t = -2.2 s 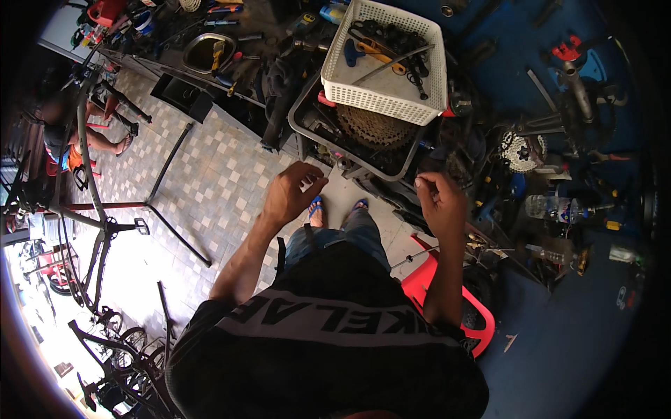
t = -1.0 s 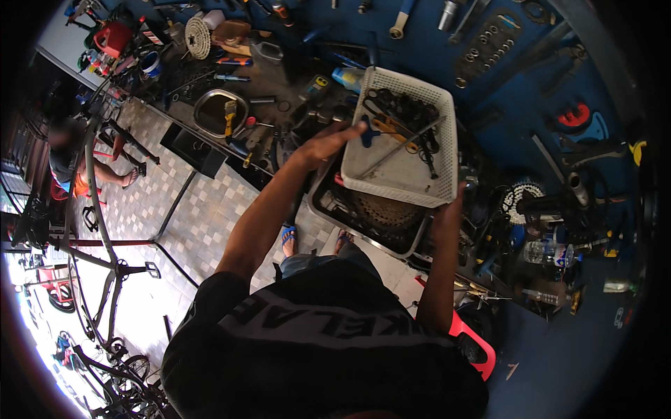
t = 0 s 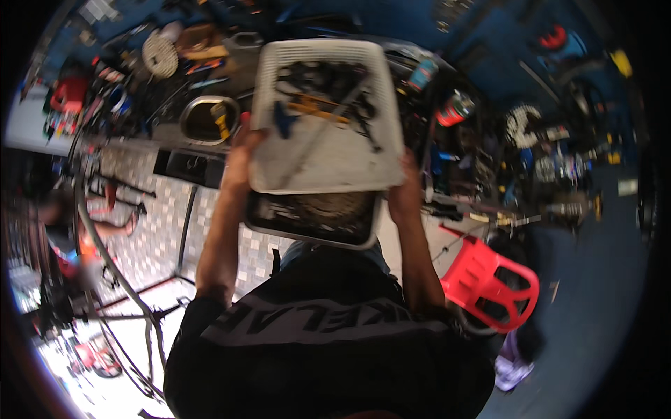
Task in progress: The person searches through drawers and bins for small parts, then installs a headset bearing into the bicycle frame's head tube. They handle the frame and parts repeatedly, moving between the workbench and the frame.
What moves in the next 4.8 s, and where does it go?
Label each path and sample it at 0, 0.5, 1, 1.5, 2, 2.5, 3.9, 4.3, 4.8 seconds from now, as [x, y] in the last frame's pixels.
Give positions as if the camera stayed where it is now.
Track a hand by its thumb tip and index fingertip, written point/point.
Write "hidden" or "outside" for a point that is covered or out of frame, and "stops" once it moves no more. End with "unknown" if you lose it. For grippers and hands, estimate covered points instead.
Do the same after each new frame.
white perforated plastic basket with tools: [325, 117] [286, 113] [268, 118] [271, 120] stops
grey tray with bicycle cassette: [317, 183] [298, 157] [285, 163] [288, 165] stops
left hand: [263, 134]/[267, 120] [215, 135]/[231, 126] [212, 142]/[225, 136] [210, 135]/[226, 136] stops
right hand: [401, 156]/[392, 145] [331, 156]/[337, 141] [345, 177]/[346, 157] [426, 155]/[425, 145] [409, 150]/[410, 133] [408, 170]/[414, 158] [420, 124]/[421, 107] [371, 156]/[362, 146] [391, 146]/[386, 131]

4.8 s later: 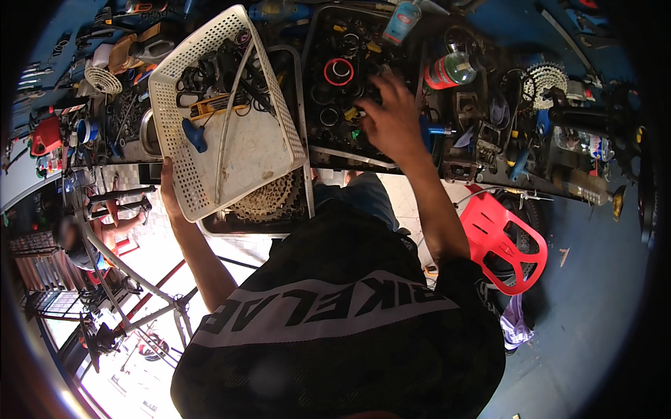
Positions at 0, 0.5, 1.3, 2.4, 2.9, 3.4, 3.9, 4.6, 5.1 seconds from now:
left hand: [165, 160]/[183, 145] [165, 160]/[183, 146] [166, 159]/[184, 147] [165, 161]/[184, 147] [166, 160]/[184, 148] [167, 158]/[185, 145] [169, 157]/[186, 144] [156, 159]/[180, 140] [165, 147]/[188, 129]
right hand: [368, 121]/[359, 104] [356, 129]/[342, 114] [378, 129]/[366, 108] [372, 119]/[374, 103] [405, 108]/[404, 98] [390, 104]/[387, 95] [405, 96]/[398, 80] [333, 106]/[327, 106] [284, 95]/[301, 103]

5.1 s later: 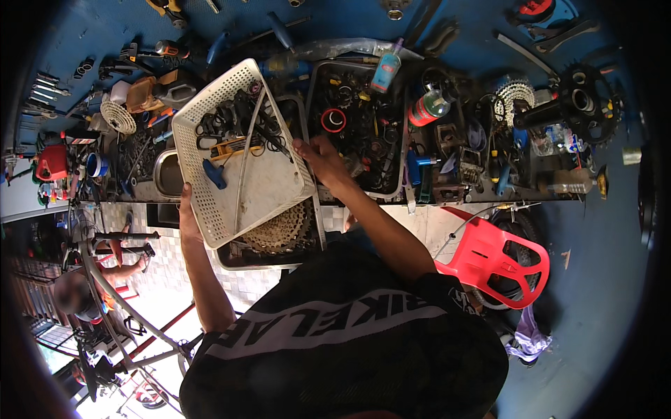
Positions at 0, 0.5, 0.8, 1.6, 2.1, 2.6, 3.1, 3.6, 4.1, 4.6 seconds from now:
white perforated plastic basket with tools: [241, 153] [251, 166] [282, 161] [341, 90] [340, 98] [340, 98] [340, 98] [340, 98] [340, 98] hidden
grey tray with bicycle cassette: [267, 191] [274, 206] [293, 206] [339, 154] [346, 170] [346, 170] [346, 170] [346, 170] hidden hidden
small black bearing ring: hidden hidden hidden hidden [436, 186] [310, 304] [249, 402] [218, 399] [179, 406] [163, 382]
left hand: [185, 185]/[204, 172] [190, 193]/[210, 179] [207, 183]/[231, 169] [267, 97]/[285, 99] [251, 175]/[240, 160] [321, 309]/[310, 308] [252, 408]/[250, 402] [223, 400]/[220, 395] [208, 396]/[206, 390] [209, 350]/[212, 344]
right hand: [294, 140]/[306, 150] [311, 166]/[323, 169] [349, 163]/[351, 167] [413, 103]/[395, 107] [478, 164]/[431, 149] [348, 268]/[276, 271] [263, 408]/[236, 404] [226, 402]/[212, 406] [184, 406]/[176, 406] [165, 381]/[164, 381]

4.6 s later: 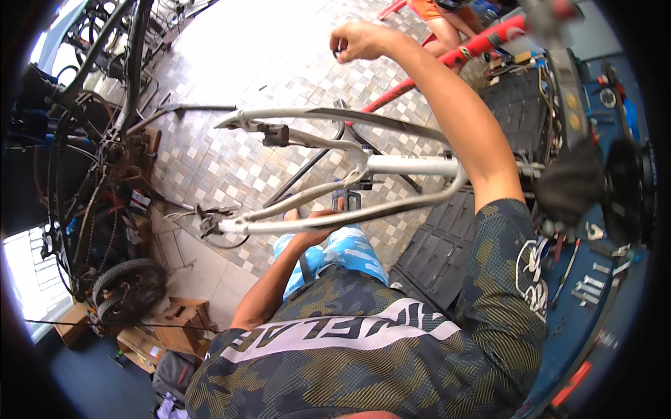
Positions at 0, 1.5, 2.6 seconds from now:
small black bearing ring: [338, 49] [364, 158] [363, 160]
left hand: [343, 223]/[341, 217] [350, 203]/[361, 201] [349, 203]/[357, 200]
right hand: [340, 62]/[336, 50] [370, 159]/[359, 160] [367, 161]/[359, 159]

